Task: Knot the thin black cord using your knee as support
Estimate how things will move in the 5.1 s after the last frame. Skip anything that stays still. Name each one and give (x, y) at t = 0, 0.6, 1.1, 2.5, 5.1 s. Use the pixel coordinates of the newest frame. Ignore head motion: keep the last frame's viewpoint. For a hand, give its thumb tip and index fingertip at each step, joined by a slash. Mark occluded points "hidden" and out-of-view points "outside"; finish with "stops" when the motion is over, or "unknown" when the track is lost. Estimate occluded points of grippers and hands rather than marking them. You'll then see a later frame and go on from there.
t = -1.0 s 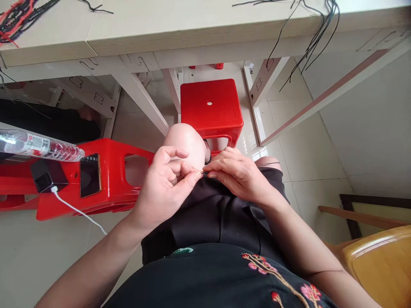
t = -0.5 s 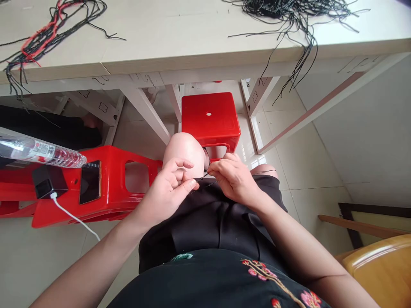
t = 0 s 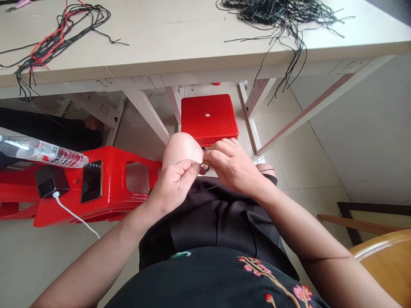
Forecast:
thin black cord: (203, 163) (180, 150) (177, 151) (192, 157) (212, 131)
left hand: (200, 164)/(205, 173) (151, 123)/(156, 119) (147, 123)/(143, 113) (171, 159)/(172, 171) (54, 113)/(67, 115)
right hand: (209, 157)/(204, 164) (189, 160)/(190, 161) (191, 160)/(190, 163) (214, 161)/(212, 167) (313, 146)/(311, 147)

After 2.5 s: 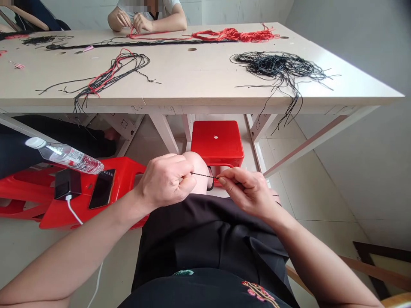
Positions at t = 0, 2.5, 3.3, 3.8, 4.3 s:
thin black cord: (205, 175) (223, 153) (229, 162) (179, 205) hidden
left hand: (188, 175)/(187, 186) (102, 130)/(109, 131) (94, 136)/(101, 138) (148, 187)/(149, 192) (192, 233)/(195, 243)
right hand: (224, 181)/(222, 186) (317, 176)/(316, 177) unknown

